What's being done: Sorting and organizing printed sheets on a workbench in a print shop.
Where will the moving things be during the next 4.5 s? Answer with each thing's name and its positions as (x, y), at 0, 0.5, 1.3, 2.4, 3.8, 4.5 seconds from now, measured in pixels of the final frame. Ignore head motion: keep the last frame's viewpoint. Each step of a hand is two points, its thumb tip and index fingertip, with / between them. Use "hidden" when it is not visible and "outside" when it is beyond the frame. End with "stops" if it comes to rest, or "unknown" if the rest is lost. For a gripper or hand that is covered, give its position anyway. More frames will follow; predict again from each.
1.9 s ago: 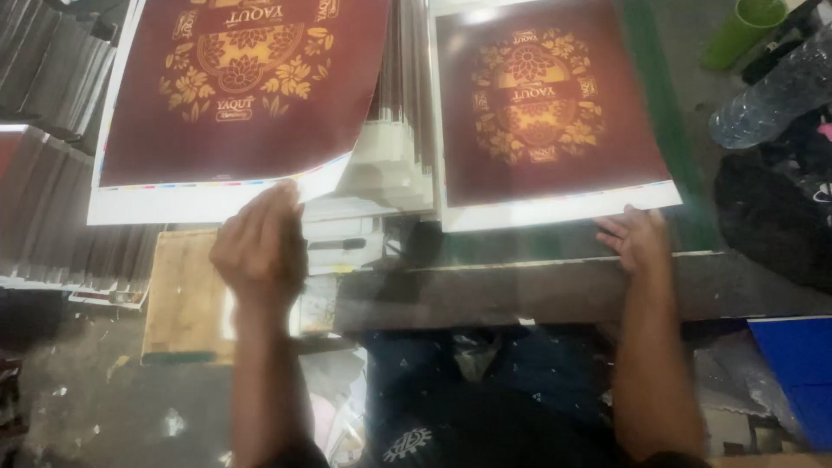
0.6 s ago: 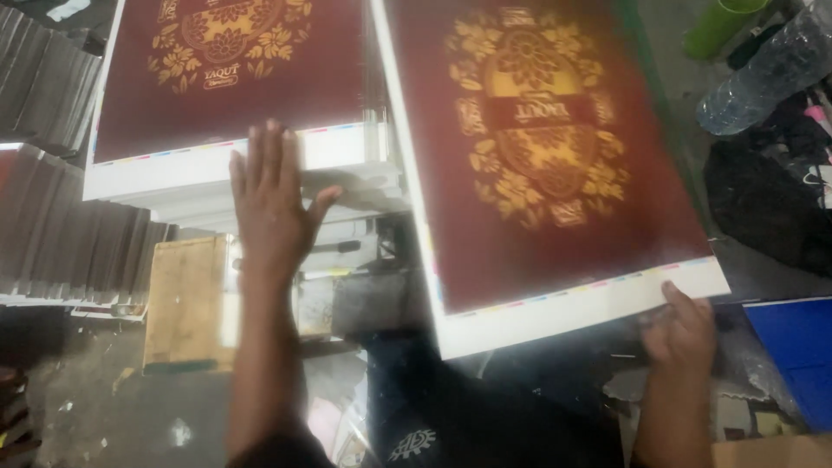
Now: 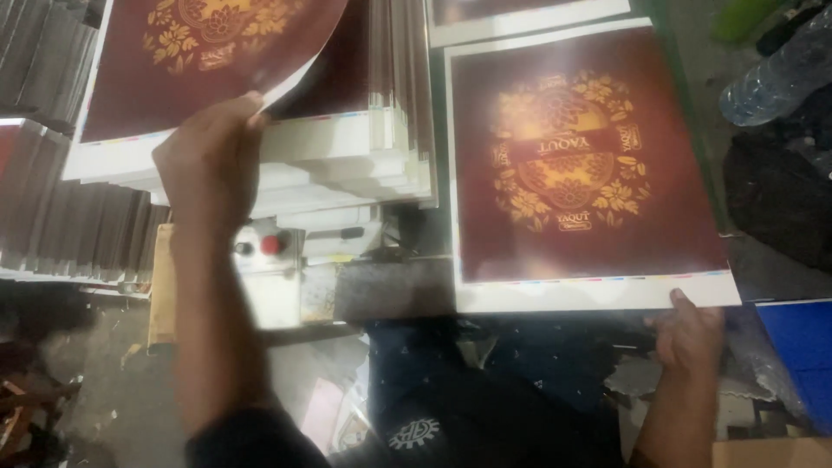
maroon and gold printed sheet: (569, 149) (547, 114) (615, 66) (615, 66) hidden hidden
maroon and gold printed sheet: (214, 29) (256, 45) (383, 74) (580, 169) (597, 67) hidden
maroon and gold printed sheet: (331, 72) (331, 72) (331, 72) (220, 30) (362, 97) (538, 133)
left hand: (265, 112)/(265, 114) (343, 186)/(327, 176) (525, 313)/(508, 263) (252, 117)/(250, 135) (507, 279)/(484, 259) (344, 177)/(291, 122)
right hand: (675, 290)/(686, 268) (650, 223)/(648, 215) (539, 240)/(527, 217) (686, 310)/(699, 291) (528, 272)/(514, 250) (636, 290)/(645, 267)

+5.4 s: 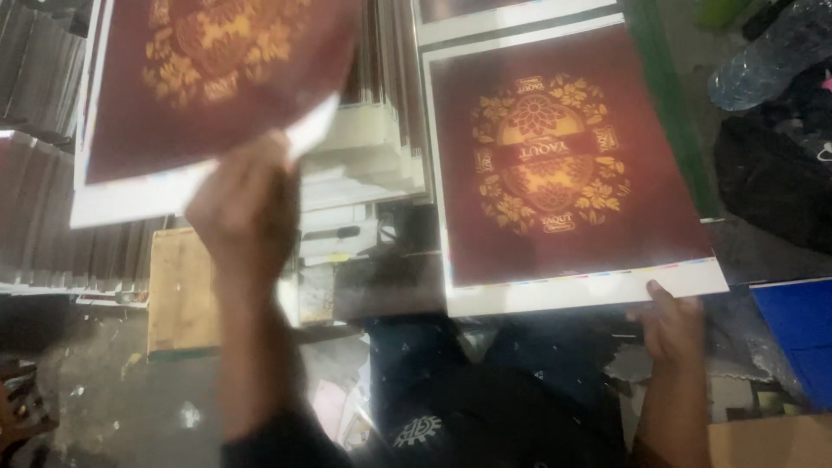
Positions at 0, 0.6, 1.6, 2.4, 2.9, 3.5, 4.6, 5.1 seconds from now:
maroon and gold printed sheet: (549, 156) (533, 103) (533, 103) (533, 103) hidden hidden hidden hidden
maroon and gold printed sheet: (221, 32) (242, 38) (475, 78) (557, 137) (535, 136) (524, 89) stops
maroon and gold printed sheet: hidden (71, 90) (71, 90) (208, 4) (237, 26) (239, 42) (515, 118) (552, 151)
maroon and gold printed sheet: hidden hidden hidden (75, 85) (75, 85) (75, 85) (75, 85) (212, 28)
left hand: (288, 151)/(284, 149) (339, 196)/(325, 190) (342, 206)/(309, 164) (250, 97)/(250, 114) (351, 207)/(333, 188) (363, 219)/(346, 203) (338, 172)/(283, 115) (276, 120)/(271, 114)
right hand: (651, 283)/(653, 270) (628, 229)/(643, 219) (621, 241)/(622, 220) (676, 284)/(683, 266) (656, 255)/(666, 240) (627, 237)/(641, 223) (650, 273)/(658, 247) (678, 288)/(688, 262)

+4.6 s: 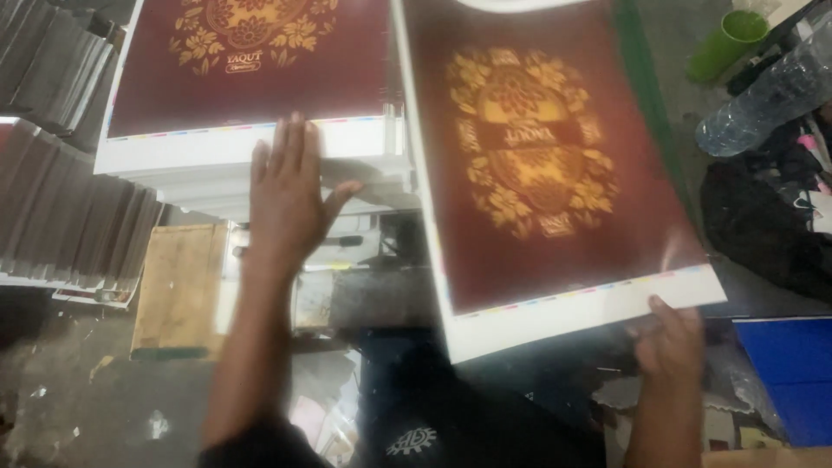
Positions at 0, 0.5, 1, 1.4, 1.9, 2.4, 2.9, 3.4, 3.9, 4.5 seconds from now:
maroon and gold printed sheet: (533, 140) (567, 174) (550, 153) (553, 129) (553, 129) hidden hidden hidden hidden hidden
maroon and gold printed sheet: (254, 26) (254, 37) (252, 36) (241, 29) (382, 73) (484, 135) (585, 162) (563, 179) (546, 144) (552, 79)
maroon and gold printed sheet: hidden hidden hidden (261, 117) (261, 117) (261, 117) (261, 117) (261, 117) (261, 117) (281, 4)
left hand: (356, 180)/(307, 122) (302, 126)/(297, 121) (326, 147)/(320, 161) (268, 108)/(274, 110) (514, 274)/(519, 246) (188, 243)/(181, 235) (252, 245)/(241, 249) (243, 244)/(237, 243) (254, 183)/(175, 175) (304, 183)/(301, 151)
right hand: (651, 297)/(659, 273) (677, 314)/(688, 289) (644, 273)/(648, 257) (631, 271)/(648, 260) (540, 264)/(524, 244) (633, 265)/(631, 233) (706, 341)/(710, 333) (676, 325)/(680, 317) (647, 258)/(657, 250) (619, 247)/(631, 234)

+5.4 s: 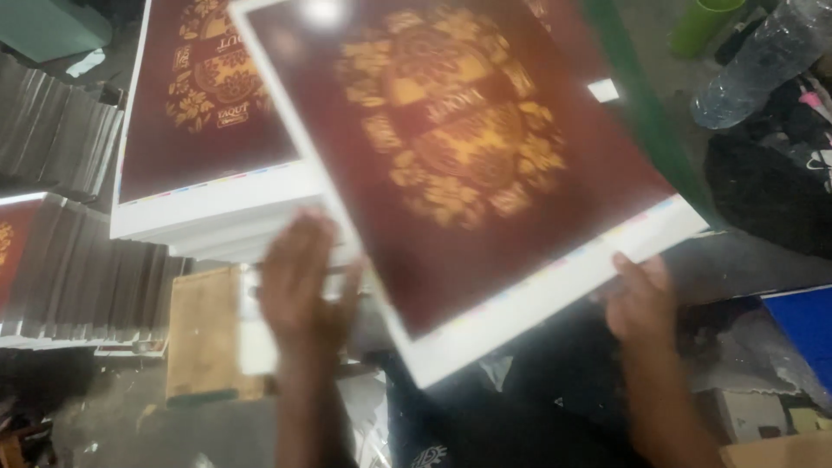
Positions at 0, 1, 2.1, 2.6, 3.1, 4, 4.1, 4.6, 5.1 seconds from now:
maroon and gold printed sheet: (452, 110) (531, 155) (568, 87) (568, 87) (568, 87) hidden hidden hidden hidden
maroon and gold printed sheet: (214, 58) (225, 94) (374, 122) (515, 154) (542, 178) (537, 108) stops
maroon and gold printed sheet: hidden hidden (180, 109) (180, 109) (220, 95) (322, 129) (347, 127) (447, 141) (542, 176)
maroon and gold printed sheet: hidden hidden hidden hidden hidden (159, 120) (159, 120) (159, 120) (218, 84)
left hand: (364, 257)/(333, 226) (285, 174)/(280, 173) (490, 320)/(468, 277) (321, 209)/(267, 162) (269, 154)/(268, 153) (480, 289)/(456, 274) (509, 302)/(489, 283) (356, 241)/(333, 203) (298, 198)/(275, 165)
right hand: (616, 258)/(618, 230) (628, 262)/(634, 251) (554, 249)/(548, 242) (661, 289)/(670, 265) (669, 295)/(680, 277) (553, 278)/(547, 251) (533, 285)/(523, 258) (609, 283)/(612, 261) (667, 299)/(672, 279)

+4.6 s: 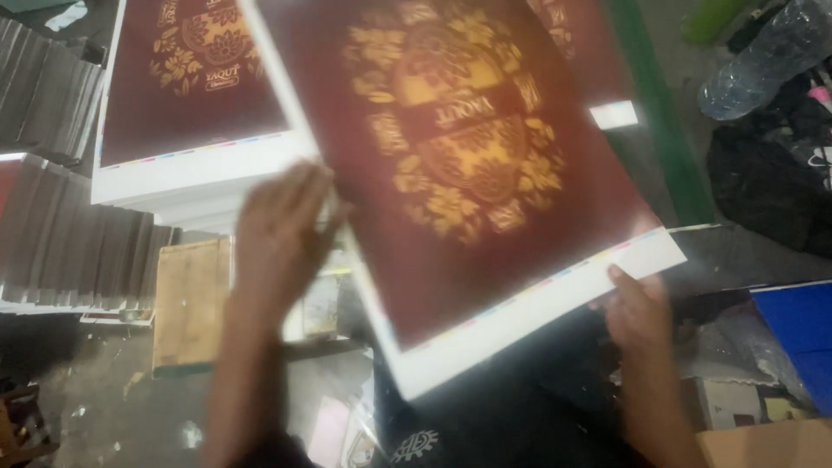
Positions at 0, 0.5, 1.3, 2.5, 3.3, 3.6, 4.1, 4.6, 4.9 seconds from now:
maroon and gold printed sheet: (455, 117) (549, 158) (537, 140) hidden (486, 11) (486, 11) hidden hidden hidden
maroon and gold printed sheet: (208, 39) (220, 40) (213, 51) (426, 112) (541, 170) (496, 151) (641, 32) stops
maroon and gold printed sheet: hidden hidden (320, 80) (320, 80) (211, 46) (216, 45) (251, 72) (420, 59) (449, 79)
left hand: (359, 216)/(336, 176) (299, 170)/(276, 135) (232, 95)/(240, 106) (345, 221)/(325, 193) (297, 159)/(288, 144) (294, 182)/(286, 170) (307, 221)/(304, 209) (532, 279)/(526, 248) (377, 228)/(360, 206)
right hand: (611, 268)/(615, 247) (667, 287)/(673, 267) (645, 249)/(655, 237) (621, 258)/(626, 239) (735, 319)/(738, 313) (673, 290)/(679, 284) (642, 245)/(649, 234) (555, 250)/(542, 235) (602, 234)/(601, 207)

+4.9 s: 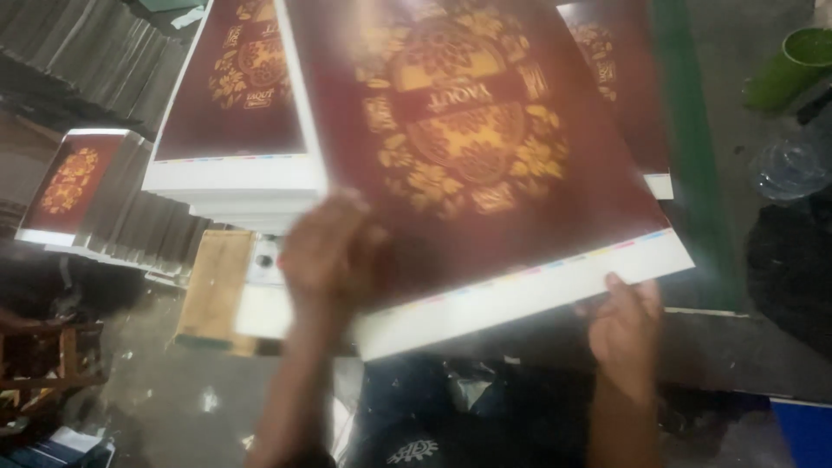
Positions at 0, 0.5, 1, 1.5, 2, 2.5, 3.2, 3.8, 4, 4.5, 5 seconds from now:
maroon and gold printed sheet: (462, 104) (544, 166) (543, 199) (525, 173) (507, 139) (507, 139) (507, 139) hidden hidden hidden hidden
maroon and gold printed sheet: (254, 52) (254, 52) (186, 69) (223, 78) (209, 84) (352, 138) (554, 186) (526, 188) (526, 162) (492, 122) hidden
maroon and gold printed sheet: hidden hidden hidden hidden hidden (201, 116) (244, 70) (235, 90) (230, 95) (236, 94) (401, 112)
left hand: (380, 234)/(366, 212) (332, 190)/(311, 151) (273, 96)/(278, 103) (327, 198)/(318, 188) (319, 199)/(320, 191) (479, 349)/(467, 298) (308, 189)/(301, 179) (296, 205)/(295, 195) (299, 207)/(296, 197) (373, 238)/(366, 229) (435, 314)/(419, 267)
right hand: (610, 275)/(615, 247) (683, 342)/(693, 322) (693, 361)/(703, 348) (648, 294)/(660, 279) (590, 284)/(598, 262) (587, 277)/(589, 244) (694, 372)/(708, 351) (661, 329)/(677, 312) (654, 288)/(667, 274) (580, 280)/(588, 259) (588, 288)/(594, 259)

